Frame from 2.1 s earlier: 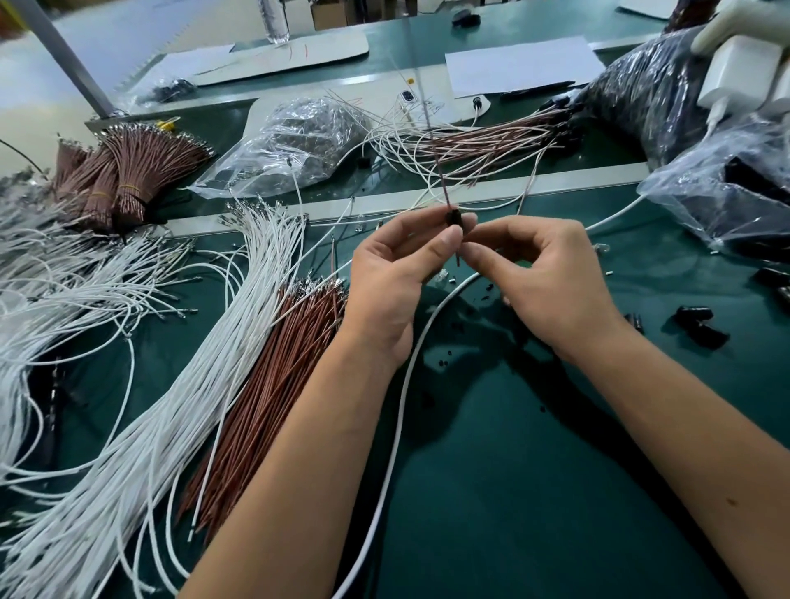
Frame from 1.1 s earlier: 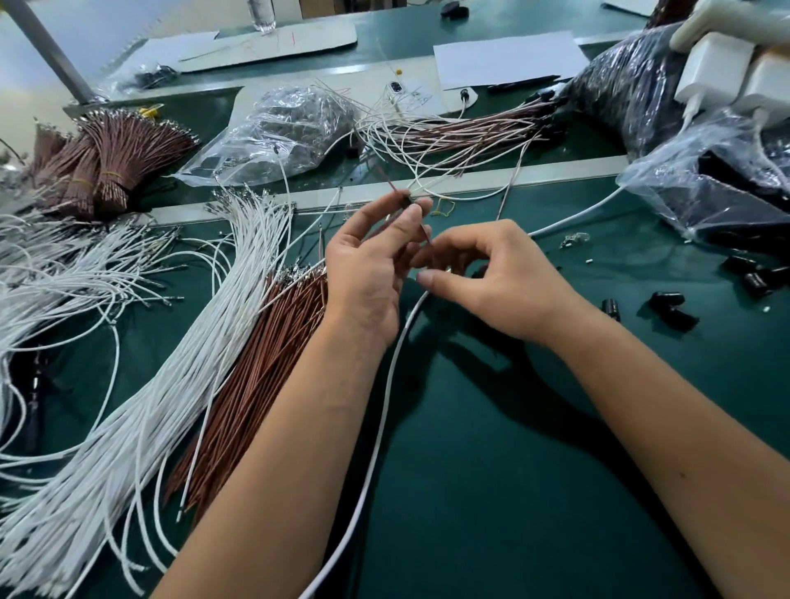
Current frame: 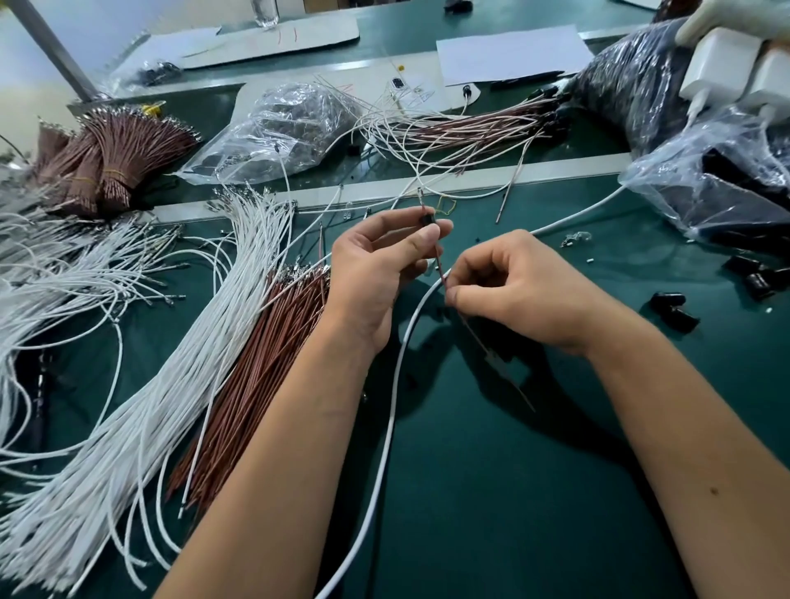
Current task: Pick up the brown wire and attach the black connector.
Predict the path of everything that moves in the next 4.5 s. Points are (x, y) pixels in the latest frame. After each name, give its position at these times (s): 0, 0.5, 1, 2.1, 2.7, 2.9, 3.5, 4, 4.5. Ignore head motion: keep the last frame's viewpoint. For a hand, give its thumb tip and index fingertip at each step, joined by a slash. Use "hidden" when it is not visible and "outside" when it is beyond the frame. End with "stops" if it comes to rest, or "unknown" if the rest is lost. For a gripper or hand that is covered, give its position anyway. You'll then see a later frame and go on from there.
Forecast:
black connector socket: (428, 220) (436, 216) (442, 214) (444, 220) (436, 217) (436, 218) (428, 220) (423, 226) (433, 222)
brown wire: (462, 316) (472, 322) (484, 322) (490, 319) (493, 318) (492, 316) (489, 321) (481, 317) (501, 336)
right hand: (447, 296)/(453, 307) (441, 269)/(439, 284) (444, 253)/(448, 264) (448, 256)/(451, 269) (445, 265)/(452, 276) (444, 267)/(448, 272) (444, 274)/(446, 284) (446, 284)/(442, 288) (436, 255)/(441, 270)

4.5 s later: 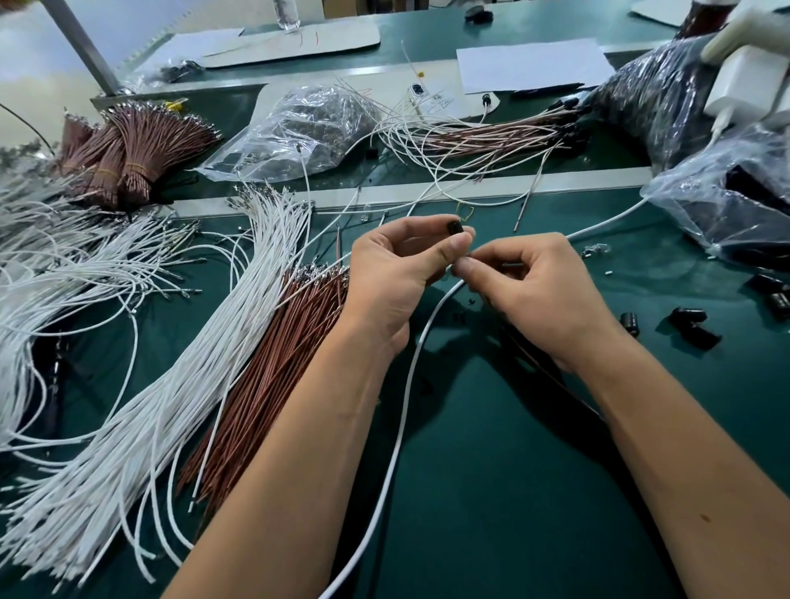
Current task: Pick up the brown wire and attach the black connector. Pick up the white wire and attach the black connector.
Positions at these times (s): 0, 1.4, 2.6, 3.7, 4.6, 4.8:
black connector socket: (454, 228) (479, 236) (315, 201) (458, 233) (449, 243) (447, 250)
brown wire: (518, 346) (502, 314) (370, 331) (429, 360) (403, 369) (401, 367)
white wire: hidden hidden (351, 90) (500, 189) (510, 168) (514, 167)
left hand: (469, 243)/(457, 228) (489, 261)/(472, 218) (323, 204)/(311, 197) (465, 253)/(455, 239) (457, 260)/(447, 246) (455, 266)/(446, 251)
right hand: (456, 261)/(460, 276) (470, 253)/(462, 246) (349, 45)/(363, 55) (510, 215)/(506, 234) (461, 279)/(461, 276) (466, 263)/(470, 264)

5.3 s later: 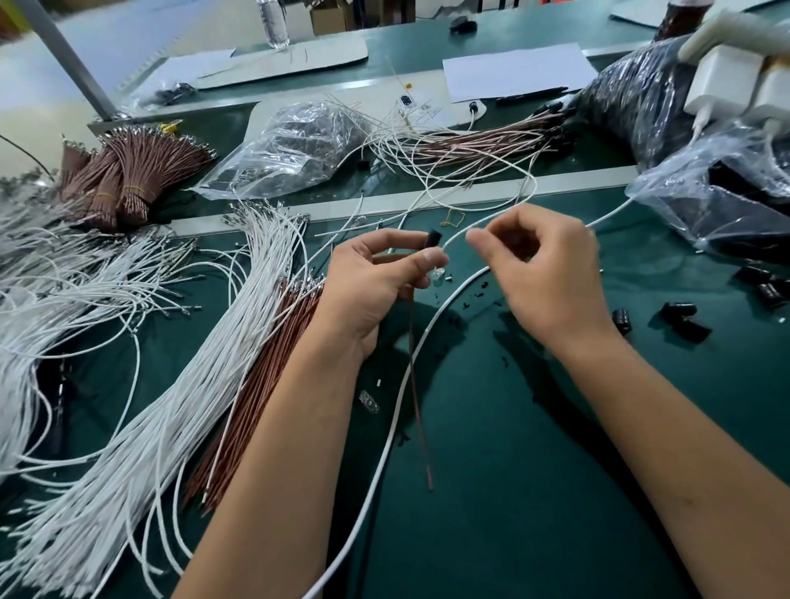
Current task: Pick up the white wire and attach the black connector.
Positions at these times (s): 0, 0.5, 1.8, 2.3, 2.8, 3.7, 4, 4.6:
black connector socket: (432, 240) (445, 252) (444, 256) (449, 258) (464, 262) (430, 226) (430, 223) (444, 232)
brown wire: (412, 368) (418, 368) (439, 355) (437, 357) (435, 379) (476, 355) (473, 357) (494, 370)
white wire: (533, 183) (571, 129) (642, 228) (613, 284) (605, 174) (470, 169) (427, 166) (457, 261)
left hand: (452, 258)/(438, 247) (452, 274)/(447, 255) (449, 282)/(446, 254) (454, 283)/(451, 255) (468, 287)/(465, 266) (445, 243)/(441, 234) (443, 240)/(437, 229) (456, 253)/(445, 235)
right hand: (469, 234)/(481, 250) (503, 213)/(516, 213) (474, 232)/(474, 243) (470, 240)/(475, 241) (473, 240)/(473, 245) (448, 277)/(459, 288) (445, 280)/(455, 297) (453, 271)/(448, 297)

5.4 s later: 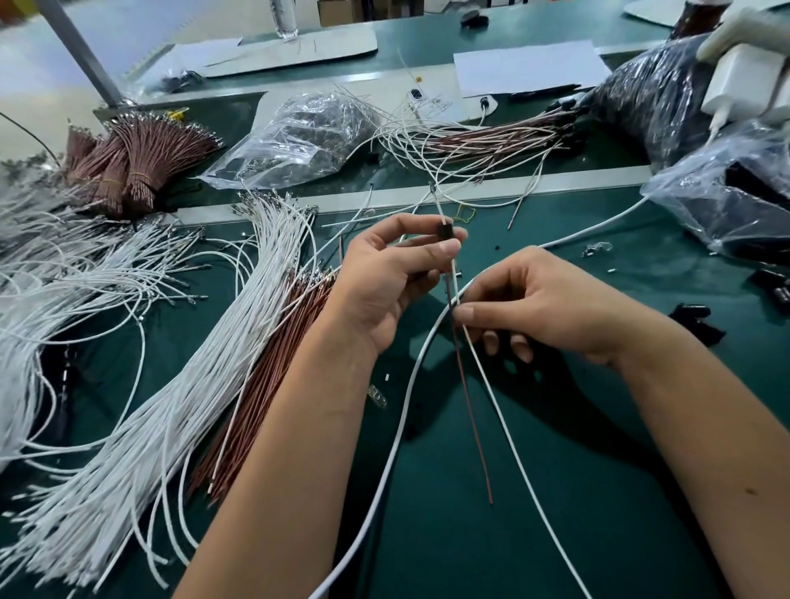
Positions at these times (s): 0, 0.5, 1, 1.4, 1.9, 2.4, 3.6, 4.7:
black connector socket: (446, 232) (463, 243) (463, 237) (460, 236) (464, 231) (454, 223) (462, 233) (461, 230)
brown wire: (462, 368) (466, 385) (464, 380) (466, 374) (470, 372) (466, 364) (477, 370) (475, 371)
white wire: (489, 389) (497, 400) (479, 407) (480, 405) (480, 406) (477, 414) (494, 424) (492, 427)
left hand: (458, 252)/(447, 230) (474, 265)/(463, 245) (471, 258)/(466, 243) (477, 253)/(470, 239) (480, 254)/(469, 234) (464, 244)/(460, 226) (435, 219)/(458, 233) (465, 251)/(461, 234)
right hand: (454, 312)/(463, 329) (454, 291)/(465, 308) (453, 300)/(472, 314) (463, 278)/(465, 289) (470, 271)/(465, 270) (463, 287)/(467, 286) (463, 262)/(463, 269) (464, 275)/(470, 284)

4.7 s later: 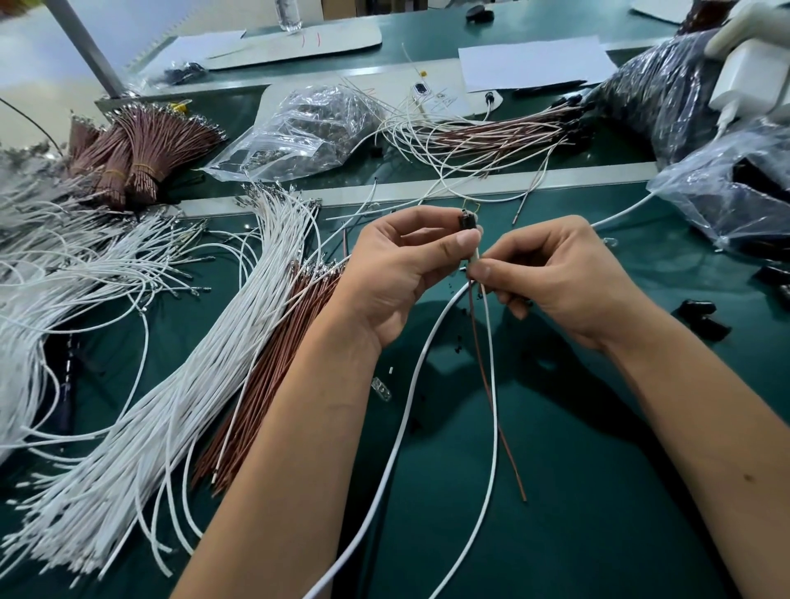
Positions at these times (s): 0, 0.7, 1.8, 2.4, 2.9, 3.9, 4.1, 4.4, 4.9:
black connector socket: (468, 222) (481, 223) (489, 224) (483, 225) (467, 211) (369, 183) (310, 157) (305, 153) (449, 247)
brown wire: (480, 364) (479, 337) (473, 334) (484, 323) (493, 340) (424, 312) (390, 306) (370, 311) (422, 358)
white wire: (496, 420) (486, 426) (482, 425) (484, 421) (495, 427) (436, 406) (420, 390) (385, 383) (413, 420)
small clear glass bulb: (381, 389) (381, 389) (381, 389) (381, 389) (381, 389) (381, 389) (381, 389) (376, 380) (485, 229)
left hand: (472, 243)/(467, 227) (484, 252)/(488, 217) (506, 252)/(496, 198) (501, 254)/(491, 210) (478, 242)/(472, 219) (387, 199)/(380, 194) (335, 169)/(346, 167) (329, 172)/(344, 165) (459, 279)/(452, 252)
right hand: (470, 268)/(476, 277) (476, 245)/(476, 231) (478, 242)/(485, 248) (489, 233)/(483, 227) (472, 253)/(474, 260) (458, 269)/(451, 248) (375, 369)/(387, 347) (369, 396)/(375, 376) (495, 215)/(481, 217)

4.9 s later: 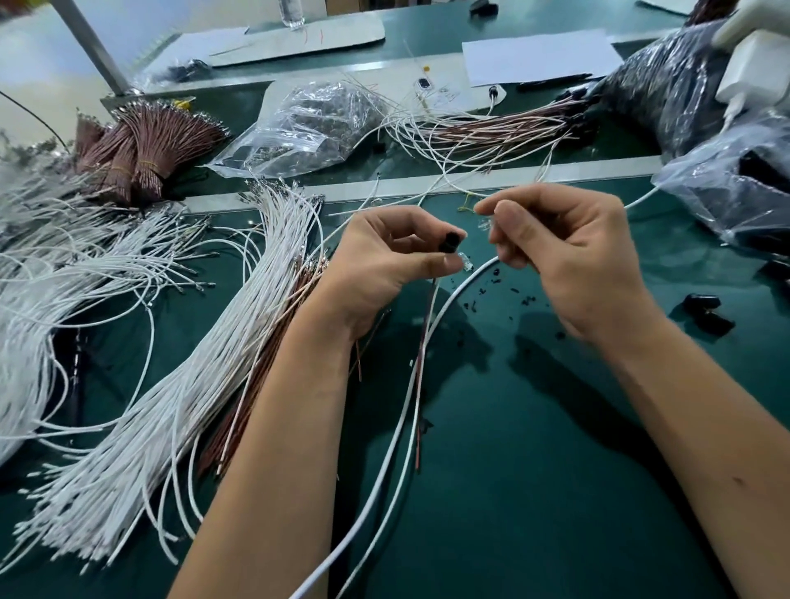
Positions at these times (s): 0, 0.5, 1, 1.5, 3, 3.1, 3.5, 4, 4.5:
black connector socket: (451, 242) (447, 233) (448, 241) (455, 246) (480, 239) (481, 241) (478, 228) (599, 79) (587, 90)
brown wire: (423, 352) (428, 338) (432, 334) (358, 352) (402, 357) (405, 356) (420, 346) (496, 153) (496, 124)
white wire: (415, 414) (410, 418) (410, 413) (387, 420) (399, 412) (401, 411) (420, 402) (412, 223) (448, 167)
small clear glass bulb: (486, 224) (475, 216) (460, 239) (471, 244) hidden hidden hidden hidden hidden
left hand: (461, 273)/(454, 246) (461, 258)/(454, 231) (459, 266)/(454, 239) (458, 271)/(460, 241) (483, 265)/(476, 248) (485, 266)/(477, 249) (492, 246)/(465, 230) (483, 151)/(476, 156) (462, 124)/(469, 120)
right hand: (496, 209)/(483, 211) (483, 218)/(486, 206) (465, 240)/(470, 236) (474, 246)/(476, 242) (493, 225)/(503, 237) (491, 226)/(505, 239) (487, 221)/(480, 234) (606, 61)/(580, 77) (586, 77)/(587, 76)

